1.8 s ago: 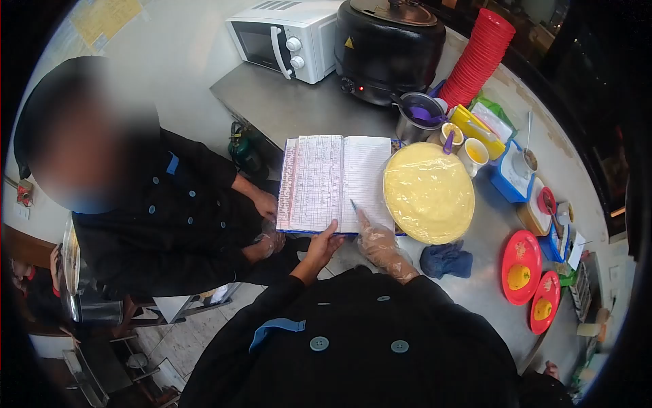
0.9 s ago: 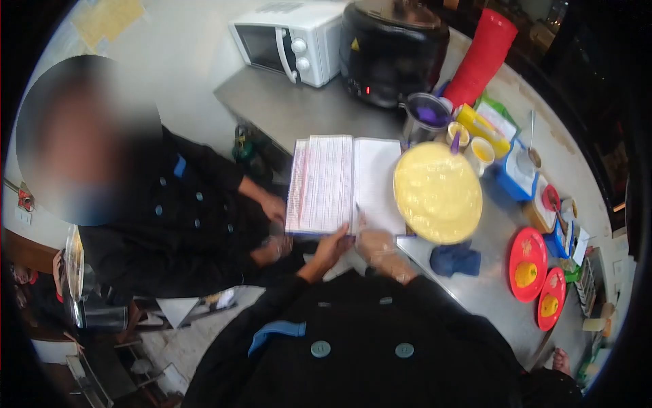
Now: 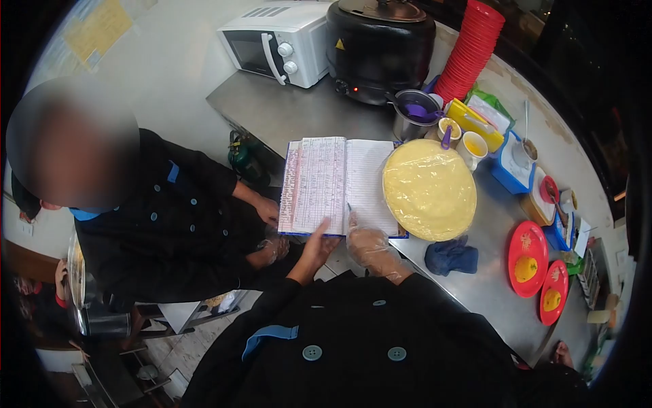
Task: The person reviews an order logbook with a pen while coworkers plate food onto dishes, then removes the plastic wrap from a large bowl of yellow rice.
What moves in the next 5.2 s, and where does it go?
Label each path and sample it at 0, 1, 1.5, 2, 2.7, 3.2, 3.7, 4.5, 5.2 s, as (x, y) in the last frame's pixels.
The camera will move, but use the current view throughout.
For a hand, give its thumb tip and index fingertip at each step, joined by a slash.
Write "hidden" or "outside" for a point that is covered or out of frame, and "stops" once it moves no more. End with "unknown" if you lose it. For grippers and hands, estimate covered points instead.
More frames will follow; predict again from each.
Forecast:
blue record logbook: (341, 188) (343, 178) (329, 187) (320, 193) (202, 363) (198, 399) (228, 389) outside hidden
blue pen: hidden (383, 235) (376, 259) (389, 266) (307, 346) (276, 390) hidden hidden outside
left hand: (332, 222)/(335, 221) (306, 214)/(298, 208) (288, 227)/(278, 223) (312, 227)/(308, 220) outside/(220, 390) outside outside outside unknown

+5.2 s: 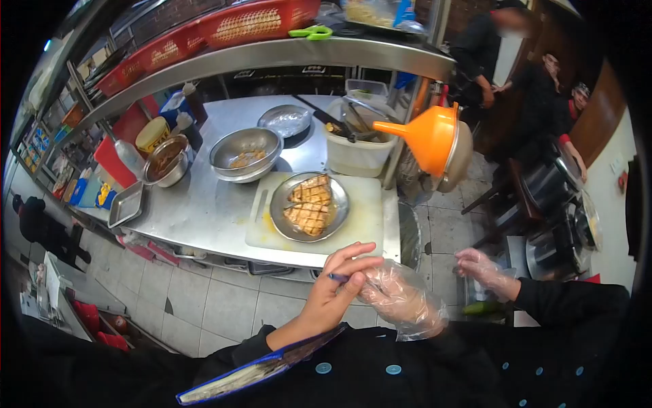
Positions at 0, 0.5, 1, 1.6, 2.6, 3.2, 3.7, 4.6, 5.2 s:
blue record logbook: (260, 367) (208, 296) (169, 185) (147, 203) (199, 333) (211, 351) outside outside outside
blue pen: (344, 279) (287, 223) (244, 187) (169, 231) (170, 389) (164, 399) (156, 405) outside outside
left hand: (366, 276)/(379, 259) (298, 216)/(311, 214) (248, 190)/(258, 202) (164, 227)/(173, 266) (158, 386)/(164, 368) (155, 393)/(158, 378) (151, 405)/(147, 388) outside outside
right hand: (358, 291)/(354, 280) (296, 252)/(295, 248) (261, 216)/(268, 215) (262, 345)/(280, 352) outside outside outside outside unknown

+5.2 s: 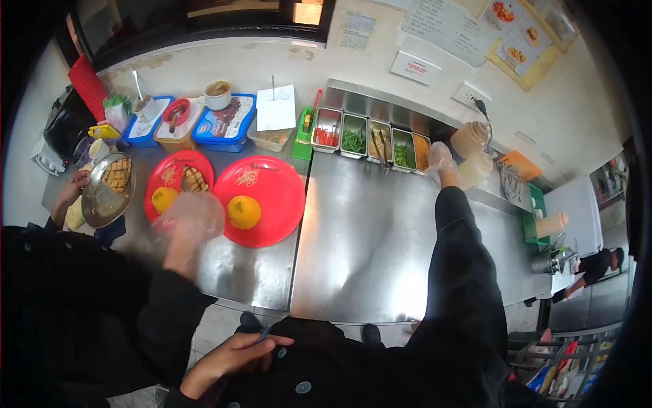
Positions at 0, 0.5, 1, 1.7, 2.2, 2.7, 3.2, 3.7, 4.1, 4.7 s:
blue record logbook: outside (227, 392) outside outside outside outside outside outside outside (200, 365)
blue pen: (262, 336) (276, 307) (238, 319) (196, 334) (222, 330) (274, 312) (273, 322) (255, 334) (238, 332) (254, 305)
left hand: (273, 340)/(289, 339) (290, 308)/(303, 311) (245, 323)/(264, 321) (198, 335)/(220, 331) (232, 329)/(252, 327) (286, 314)/(300, 317) (284, 325)/(299, 323) (265, 336)/(281, 329) (246, 335)/(264, 329) (265, 310)/(280, 310)
right hand: (431, 154)/(433, 155) (419, 150)/(421, 151) (395, 126)/(395, 122) (183, 169)/(185, 165) (279, 95)/(278, 96) (417, 151)/(418, 150) (420, 137)/(421, 135) (277, 186)/(276, 187) (278, 189)/(279, 186) (391, 137)/(392, 135)

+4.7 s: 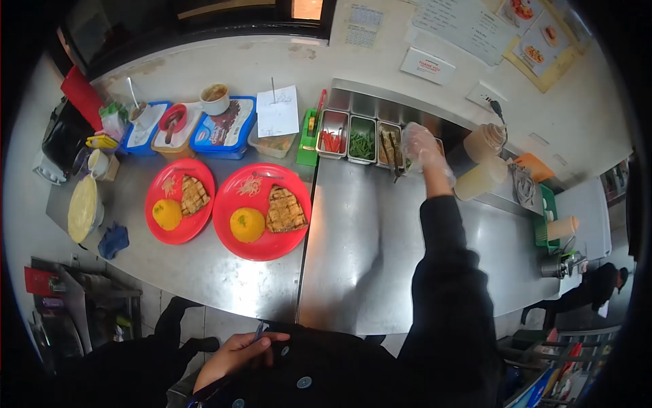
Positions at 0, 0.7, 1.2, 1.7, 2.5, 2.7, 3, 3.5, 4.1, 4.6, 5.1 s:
blue record logbook: (207, 394) (205, 401) (175, 396) (158, 394) (144, 342) (139, 336) (128, 322) (131, 360) (137, 365) (140, 337) (149, 337)
blue pen: (259, 333) (267, 323) (227, 323) (197, 318) (178, 293) (172, 282) (172, 275) (187, 304) (195, 304) (184, 289) (184, 285)
red plate with yellow rice: (262, 211) (262, 211) (262, 211) (262, 211) (262, 211) (262, 211) (262, 211) (262, 211) (265, 214) (265, 25) (278, 7)
black-framed sliding window pane: hidden hidden hidden hidden outside outside (171, 1) outside outside stops
left hand: (270, 339)/(285, 336) (277, 330)/(291, 328) (233, 330)/(252, 326) (197, 324)/(219, 321) (178, 296)/(199, 299) (170, 286)/(193, 289) (171, 277)/(195, 282) (191, 307)/(214, 311) (199, 311)/(222, 311) (186, 293)/(211, 297) (190, 287)/(212, 289)
right hand: (402, 141)/(402, 139) (386, 145)/(387, 138) (285, 196)/(284, 193) (191, 195)/(192, 191) (202, 67)/(200, 60) (267, 6)/(268, 7) (230, 17)/(229, 15) (275, 261)/(278, 263) (299, 229)/(311, 221) (268, 23)/(270, 25) (275, 31)/(272, 40)

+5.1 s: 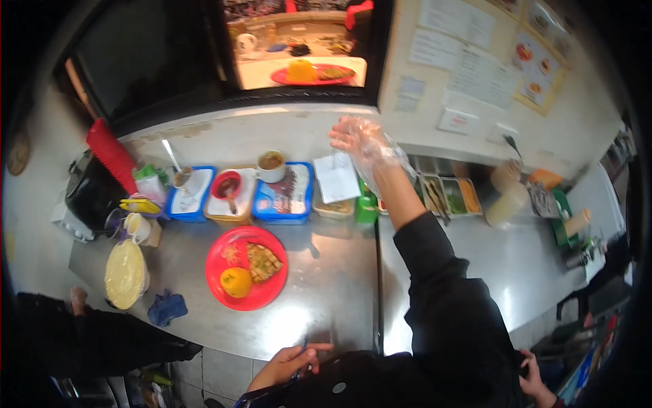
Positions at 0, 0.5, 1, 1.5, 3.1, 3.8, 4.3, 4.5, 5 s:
blue record logbook: (273, 405) (291, 401) outside outside outside outside outside outside (188, 387)
blue pen: (303, 349) (337, 354) (337, 367) (320, 384) (361, 368) (213, 367) (219, 354) (223, 353) (233, 345)
red plate with yellow rice: (246, 268) (246, 268) (246, 268) (246, 268) (246, 268) (246, 268) (246, 268) (246, 268) (266, 271)
left hand: (314, 350)/(328, 347) (350, 351)/(359, 351) (347, 369)/(355, 362) (331, 388)/(342, 379) (373, 367)/(378, 361) (217, 373)/(235, 369) (223, 361)/(242, 358) (226, 360)/(246, 357) (237, 351)/(256, 349)
right hand: (355, 110)/(346, 116) (457, 195)/(456, 195) (450, 188)/(449, 189) (280, 240)/(281, 238) (423, 195)/(420, 199) (259, 253)/(265, 255) (286, 262)/(289, 262) (279, 276)/(279, 279) (319, 272)/(317, 260)

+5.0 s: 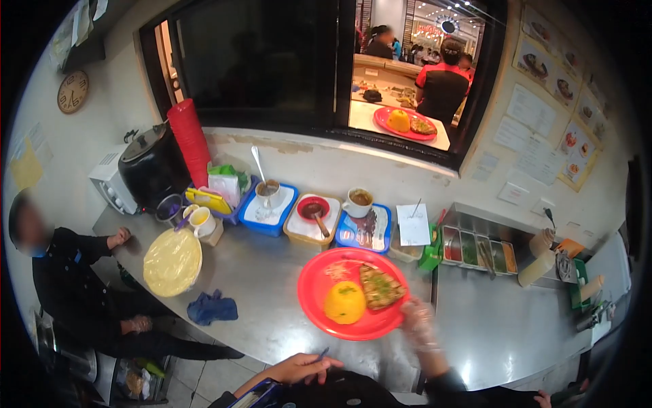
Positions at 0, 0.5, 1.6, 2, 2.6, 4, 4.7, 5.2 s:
blue record logbook: (255, 395) hidden (262, 336) (247, 369) (255, 378) (262, 372) stops
blue pen: (321, 356) (320, 319) (313, 311) (334, 342) (342, 339) (354, 343) stops
red plate with yellow rice: (354, 294) (408, 104) (406, 123) (406, 123) (406, 123) (406, 123) (406, 123) hidden
left hand: (329, 361)/(341, 361) (323, 321)/(337, 328) (318, 312)/(332, 323) (341, 339)/(354, 353) (354, 339)/(367, 349) (363, 349)/(372, 338) stops
right hand: (411, 298)/(404, 290) (434, 120)/(436, 122) (428, 218)/(429, 208) (439, 333)/(436, 333) (470, 347)/(470, 342) (400, 394)/(402, 393) (397, 392)/(400, 391) (392, 391)/(396, 390)

